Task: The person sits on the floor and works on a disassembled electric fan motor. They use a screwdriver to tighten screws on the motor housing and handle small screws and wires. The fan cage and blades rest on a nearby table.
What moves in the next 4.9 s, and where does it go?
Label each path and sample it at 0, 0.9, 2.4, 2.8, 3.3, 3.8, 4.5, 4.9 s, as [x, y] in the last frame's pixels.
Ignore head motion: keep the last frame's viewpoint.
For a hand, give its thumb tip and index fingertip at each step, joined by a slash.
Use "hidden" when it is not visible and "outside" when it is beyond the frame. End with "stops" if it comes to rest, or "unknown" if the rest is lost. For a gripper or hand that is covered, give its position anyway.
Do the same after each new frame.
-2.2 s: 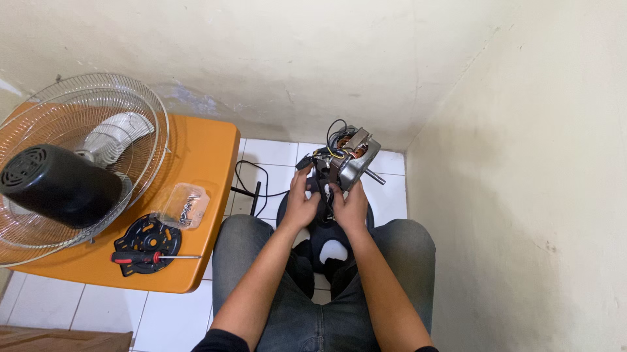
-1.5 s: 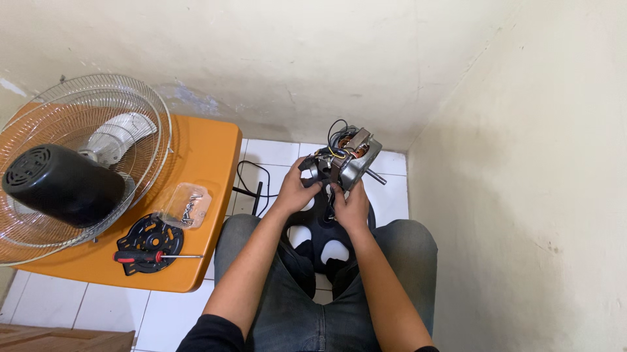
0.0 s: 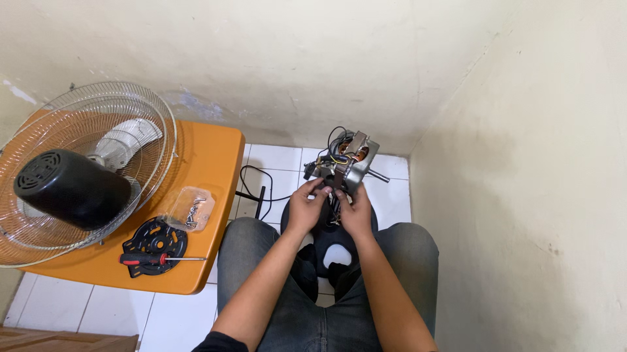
small metal bolt: hidden hidden hidden hidden hidden hidden [227, 211] [286, 217]
left hand: [329, 190]/[323, 180] [329, 205]/[331, 202] [210, 221]/[209, 214] [197, 234]/[198, 225] [206, 217]/[210, 209] [218, 214]/[219, 211] [219, 219]/[213, 211] [286, 222]/[280, 215]
right hand: [338, 191]/[347, 177] [344, 198]/[351, 190] [258, 237]/[265, 230] [216, 224]/[202, 206] [215, 221]/[214, 209] [215, 226]/[216, 203] [239, 206]/[236, 209] [296, 214]/[293, 215]

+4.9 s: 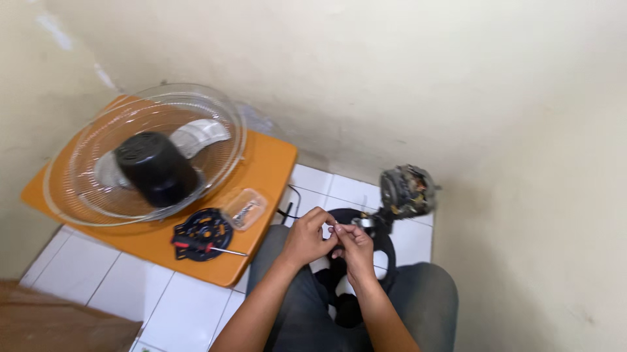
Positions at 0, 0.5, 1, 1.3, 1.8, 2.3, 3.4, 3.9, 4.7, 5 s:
small metal bolt: [333, 227] [390, 236] [382, 227] hidden hidden hidden hidden hidden hidden hidden
left hand: [335, 231]/[331, 223] [393, 242]/[392, 231] [385, 228]/[383, 220] [371, 218]/[369, 211] stops
right hand: [339, 227]/[335, 227] [396, 237]/[392, 232] [386, 229]/[391, 220] stops

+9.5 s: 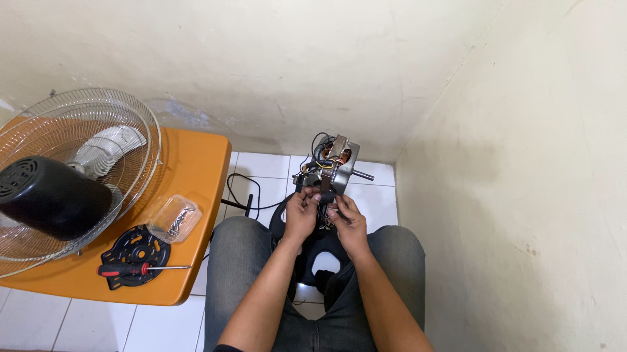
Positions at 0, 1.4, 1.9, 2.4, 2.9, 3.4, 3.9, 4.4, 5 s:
fan motor on black stand: [335, 162] [277, 183] [277, 183] [277, 183] [277, 183] [314, 163] stops
red and black screwdriver: [141, 269] [149, 268] [152, 266] [202, 259] [335, 211] [368, 207] [358, 205] stops
left hand: [318, 196]/[320, 192] [147, 272]/[149, 260] [144, 274]/[149, 258] [199, 273]/[194, 255] [282, 216]/[286, 202] [303, 196]/[305, 193] stops
right hand: [329, 212]/[332, 197] [188, 274]/[187, 258] [185, 264]/[191, 259] [219, 268]/[212, 252] [345, 223]/[346, 211] [376, 219]/[377, 206] [369, 214]/[368, 201] [385, 198]/[388, 197] [385, 198]/[381, 202]

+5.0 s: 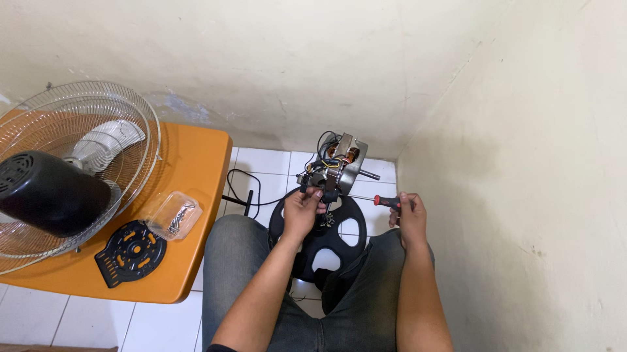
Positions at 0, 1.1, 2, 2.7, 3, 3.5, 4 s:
right hand: [403, 194]/[398, 197] [402, 198]/[405, 190] [399, 197]/[411, 183] [407, 195]/[411, 192] [411, 193]/[409, 184] [408, 194]/[408, 187] [408, 193]/[407, 189]

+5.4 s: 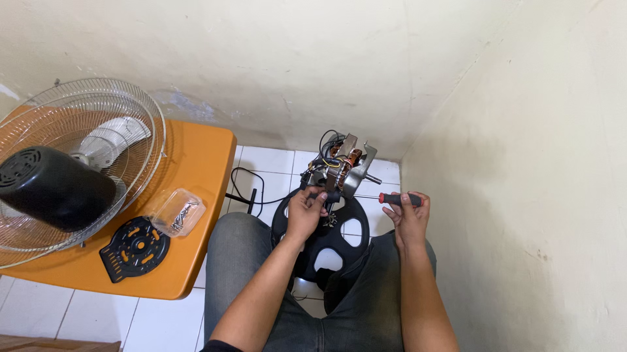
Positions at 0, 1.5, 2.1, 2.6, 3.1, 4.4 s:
red and black screwdriver: [384, 198] [384, 197] [384, 198] [388, 202] [397, 216] [226, 265]
left hand: [325, 194]/[326, 191] [325, 197]/[325, 193] [325, 196]/[325, 194] [327, 198]/[327, 194] [319, 200]/[316, 209] [237, 270]/[233, 253]
right hand: [405, 195]/[412, 193] [400, 198]/[412, 189] [401, 198]/[411, 194] [410, 200]/[411, 199] [420, 211]/[428, 207] [246, 287]/[243, 289]

